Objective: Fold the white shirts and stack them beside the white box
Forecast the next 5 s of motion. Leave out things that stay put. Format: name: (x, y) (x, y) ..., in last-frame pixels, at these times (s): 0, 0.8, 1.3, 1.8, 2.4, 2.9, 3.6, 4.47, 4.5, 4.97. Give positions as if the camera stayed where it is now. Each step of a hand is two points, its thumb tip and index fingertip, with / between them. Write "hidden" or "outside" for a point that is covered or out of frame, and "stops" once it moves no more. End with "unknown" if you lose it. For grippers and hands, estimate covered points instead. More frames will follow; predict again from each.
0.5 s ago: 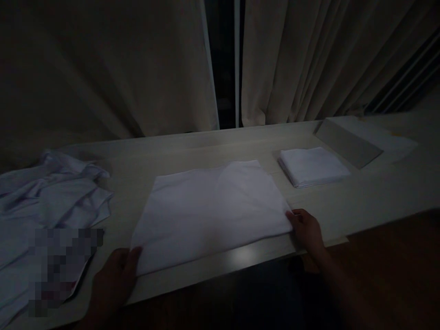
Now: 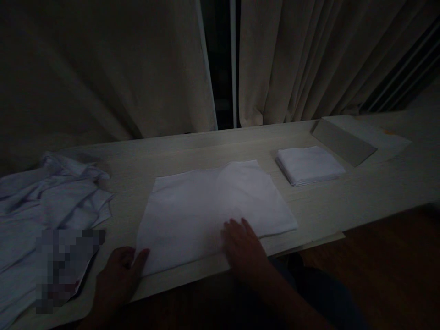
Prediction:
white collared shirt: (212, 215) (213, 215) (221, 213) (215, 213) stops
left hand: (146, 249)/(134, 254) (148, 250)/(137, 255) (149, 252)/(140, 258) (153, 253)/(151, 249) (179, 197)/(165, 193) (211, 194)/(206, 183) (234, 172)/(224, 165) (277, 175)/(271, 166) (277, 175)/(271, 165) (251, 203)/(252, 187)
right hand: (225, 250)/(219, 235) (276, 243)/(283, 224) (266, 228)/(268, 215) (242, 242)/(235, 230) (240, 242)/(234, 229) (240, 241)/(234, 228) (240, 240)/(235, 226) (243, 242)/(239, 229) (243, 242)/(240, 229) (248, 225)/(251, 207)

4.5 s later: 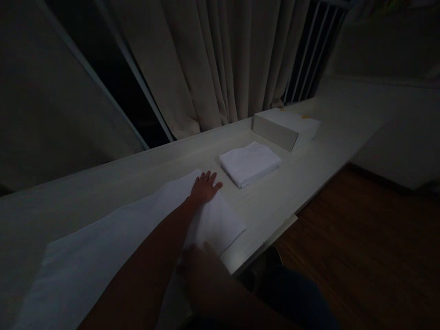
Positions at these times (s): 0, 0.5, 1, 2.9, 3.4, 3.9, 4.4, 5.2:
left hand: (221, 184)/(215, 175) (192, 230)/(191, 209) outside (114, 283)/(109, 259) (138, 322)/(142, 288) (150, 325)/(141, 285) outside/(66, 322) (71, 285)/(37, 284)
right hand: (183, 291)/(179, 273) (184, 265)/(190, 238) (228, 236)/(235, 216) (208, 245)/(212, 225) outside/(72, 322) (176, 270)/(183, 236) (211, 243)/(215, 217) (210, 242)/(215, 217)

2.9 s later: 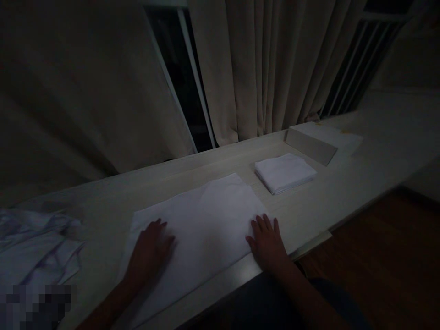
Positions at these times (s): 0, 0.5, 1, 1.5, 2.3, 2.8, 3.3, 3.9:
left hand: (178, 247)/(175, 229) (191, 283)/(195, 257) (201, 286)/(196, 254) (167, 286)/(149, 265) (154, 241)/(135, 234) (264, 262)/(256, 231) (265, 266)/(263, 236) (260, 262)/(255, 234)
right hand: (248, 236)/(250, 220) (153, 298)/(159, 264) (224, 248)/(227, 223) (249, 234)/(252, 214) (249, 233)/(252, 214) (252, 230)/(253, 214) (229, 200)/(237, 188) (222, 209)/(224, 195)

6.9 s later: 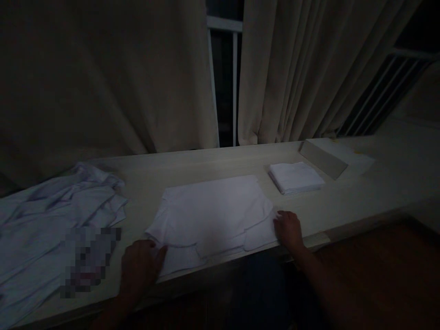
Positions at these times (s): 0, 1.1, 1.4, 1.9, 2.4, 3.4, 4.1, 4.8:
left hand: (173, 250)/(164, 253) (205, 251)/(209, 243) (220, 262)/(224, 248) (219, 241)/(225, 227) (223, 250)/(227, 243) unknown
right hand: (275, 220)/(276, 214) (230, 243)/(226, 229) (235, 238)/(232, 221) (242, 236)/(247, 243) (239, 239)/(241, 221) (244, 234)/(247, 217) (247, 241)/(241, 226) (244, 241)/(239, 240)

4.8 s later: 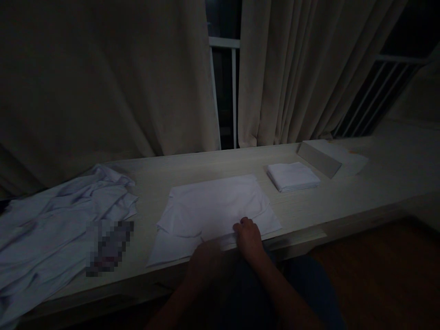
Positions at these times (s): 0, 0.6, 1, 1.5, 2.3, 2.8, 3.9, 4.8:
left hand: (219, 253)/(221, 249) (225, 234)/(225, 220) (231, 226)/(229, 211) stops
right hand: (242, 232)/(238, 231) (233, 228)/(236, 214) (235, 227)/(239, 214) (258, 214)/(255, 206) (266, 197)/(264, 193) unknown

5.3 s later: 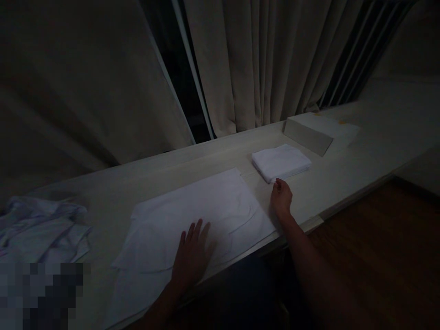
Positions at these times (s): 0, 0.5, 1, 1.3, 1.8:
right hand: (276, 183)/(275, 179) (253, 201)/(256, 199) (253, 203)/(255, 196) (251, 199)/(256, 196) (259, 202)/(256, 195)

